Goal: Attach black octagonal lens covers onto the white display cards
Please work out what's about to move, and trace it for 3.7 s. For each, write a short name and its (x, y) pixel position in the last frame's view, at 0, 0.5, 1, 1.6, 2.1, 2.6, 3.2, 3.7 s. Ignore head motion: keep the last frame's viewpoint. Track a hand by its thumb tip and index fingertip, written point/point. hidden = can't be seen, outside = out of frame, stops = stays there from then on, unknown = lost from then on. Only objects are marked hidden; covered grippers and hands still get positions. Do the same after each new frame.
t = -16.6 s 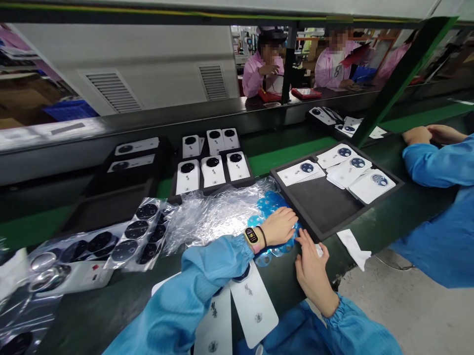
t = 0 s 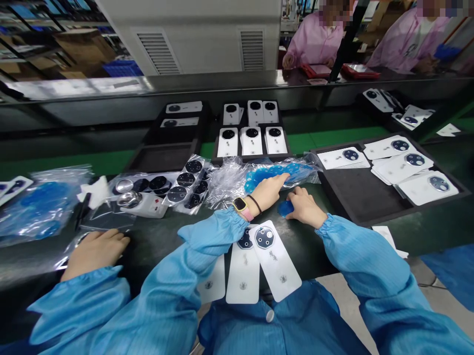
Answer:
left hand: (271, 187)/(288, 176) (271, 188)/(288, 176) (270, 188)/(288, 177) (279, 193)/(285, 190) (273, 193)/(274, 187) (274, 199)/(278, 183) (279, 200)/(280, 187) (285, 206)/(281, 193)
right hand: (283, 211)/(285, 201) (282, 211)/(283, 199) (283, 217)/(284, 212) (295, 179)/(295, 172) (266, 178)/(267, 176) (299, 179)/(294, 174) (273, 174)/(275, 169) (281, 177)/(284, 178)

